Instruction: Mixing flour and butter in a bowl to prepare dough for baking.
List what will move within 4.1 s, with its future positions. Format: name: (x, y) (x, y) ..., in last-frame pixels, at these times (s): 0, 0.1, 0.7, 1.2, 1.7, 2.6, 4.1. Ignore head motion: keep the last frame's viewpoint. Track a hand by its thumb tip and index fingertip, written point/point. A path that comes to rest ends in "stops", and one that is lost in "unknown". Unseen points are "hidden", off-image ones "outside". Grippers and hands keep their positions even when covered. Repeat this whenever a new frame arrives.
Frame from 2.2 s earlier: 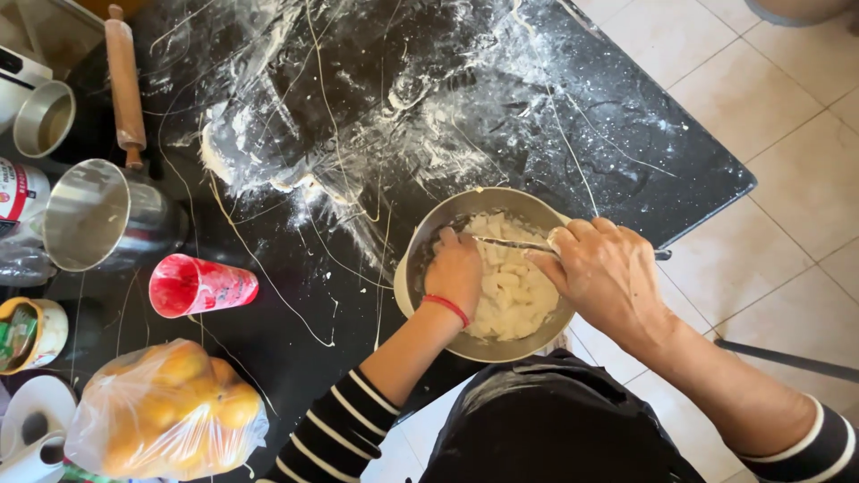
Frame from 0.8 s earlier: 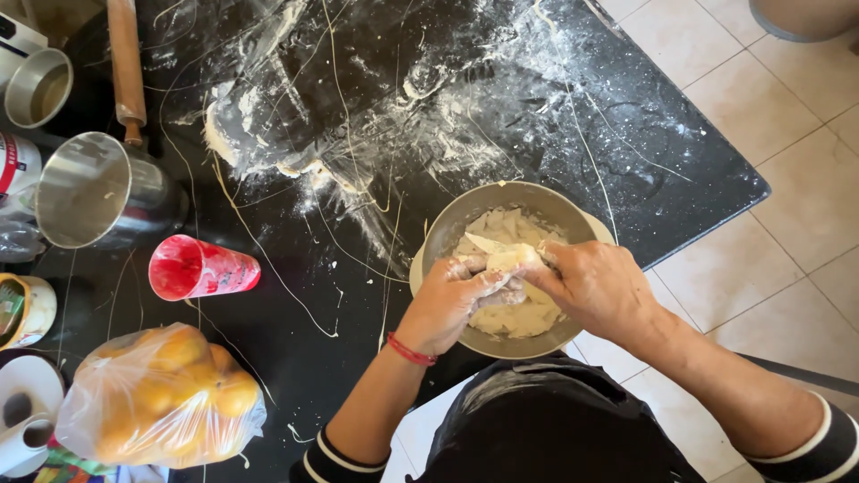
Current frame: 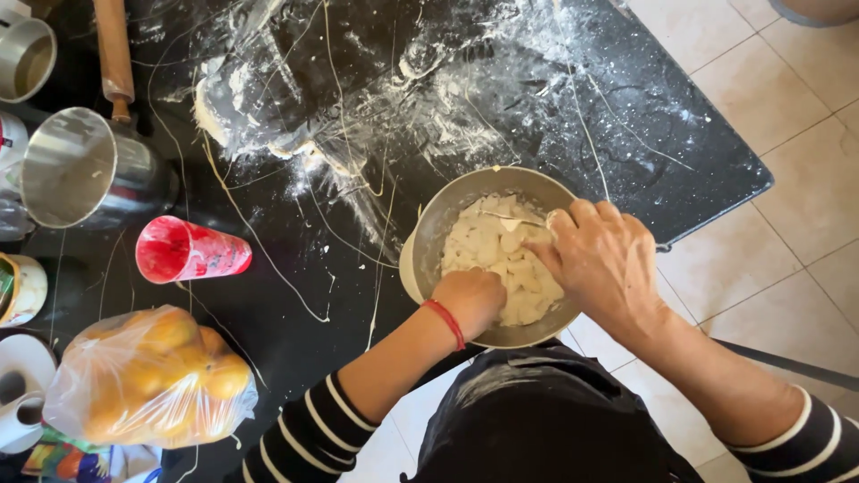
metal table knife: (540, 224) (539, 224) (521, 249) (518, 262) (533, 230) (533, 218) (536, 226)
left hand: (500, 292)/(485, 297) (493, 296)/(484, 302) (488, 259)/(496, 262) (492, 272)/(489, 273) (543, 315)/(546, 309) (501, 268)/(492, 238) (487, 278)/(475, 264)
right hand: (532, 237)/(567, 236) (534, 241)/(566, 235) (513, 290)/(545, 247) (509, 268)/(562, 277) (518, 240)/(561, 230) (535, 226)/(561, 229) (530, 230)/(563, 232)

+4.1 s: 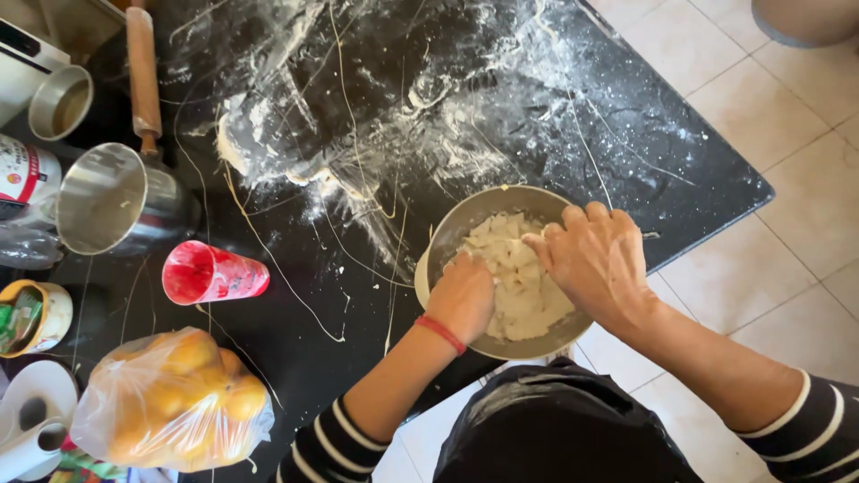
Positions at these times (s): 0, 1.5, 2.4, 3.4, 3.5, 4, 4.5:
metal table knife: (540, 236) (565, 236) (555, 239) (527, 252) (530, 248) (495, 249) (529, 244)
flour and butter mixture: (514, 278) (525, 311) (527, 296) (506, 287) (507, 288) (505, 281) (522, 289)
left hand: (493, 288)/(481, 275) (553, 290)/(543, 286) (514, 334)/(506, 314) (503, 278)/(511, 257) (508, 278)/(511, 254) (512, 265)/(506, 246) (540, 301)/(520, 259)
right hand: (534, 240)/(567, 242) (556, 229)/(580, 238) (555, 232)/(581, 239) (515, 286)/(554, 260) (518, 282)/(557, 270) (518, 268)/(542, 304) (530, 246)/(558, 242)

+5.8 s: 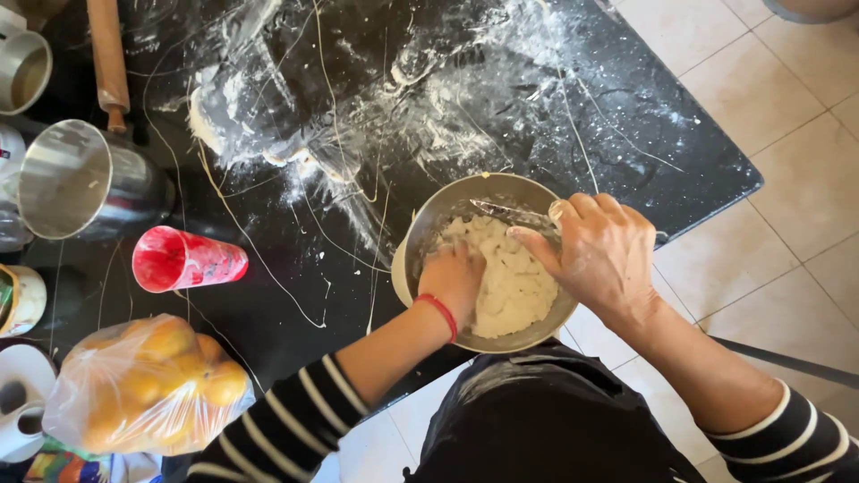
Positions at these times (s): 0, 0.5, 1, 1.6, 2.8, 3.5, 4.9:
metal table knife: (537, 221) (532, 217) (514, 229) (517, 221) (514, 219) (514, 241) (527, 256)
grey mixing bowl with handles: (493, 262) (487, 260) (489, 259) (486, 272) stops
flour and butter mixture: (502, 278) (498, 281) (471, 265) (493, 292) (486, 300) (494, 295) (496, 283)
left hand: (477, 272)/(476, 269) (481, 238)/(486, 231) (518, 271)/(517, 256) (478, 283)/(485, 262) (516, 248)/(516, 251) (485, 287)/(485, 268) (476, 303)/(464, 299)
right hand: (519, 237)/(565, 228) (528, 226)/(560, 227) (522, 234)/(543, 238) (523, 229)/(542, 229) (521, 222)/(542, 227) (527, 239)/(541, 241) (521, 263)/(560, 267)

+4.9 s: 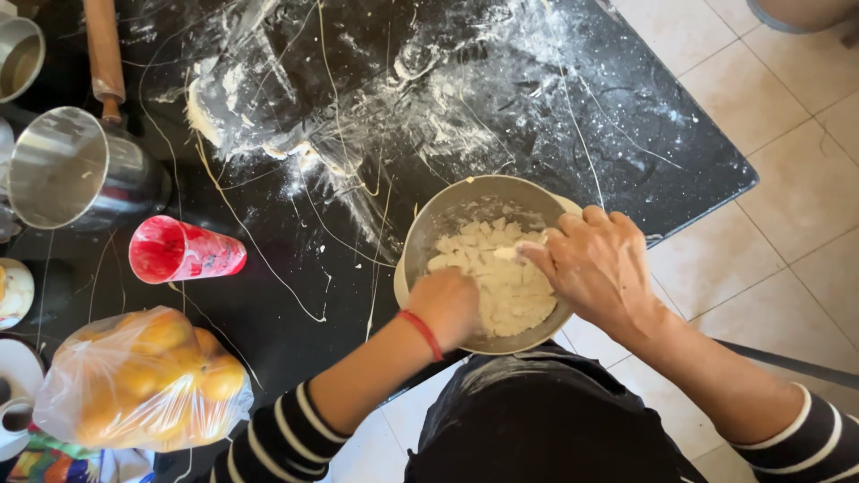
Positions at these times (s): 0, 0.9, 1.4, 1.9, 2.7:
metal table knife: (529, 246) (531, 227) (511, 250) (506, 240) (498, 247)
left hand: (477, 296)/(465, 293) (511, 268)/(499, 257) (464, 224)/(489, 228) (465, 272)/(487, 256) (466, 276)/(476, 254)
right hand: (524, 252)/(562, 256) (533, 235)/(555, 232) (502, 286)/(541, 259) (493, 280)/(538, 258) (496, 262)/(536, 262)

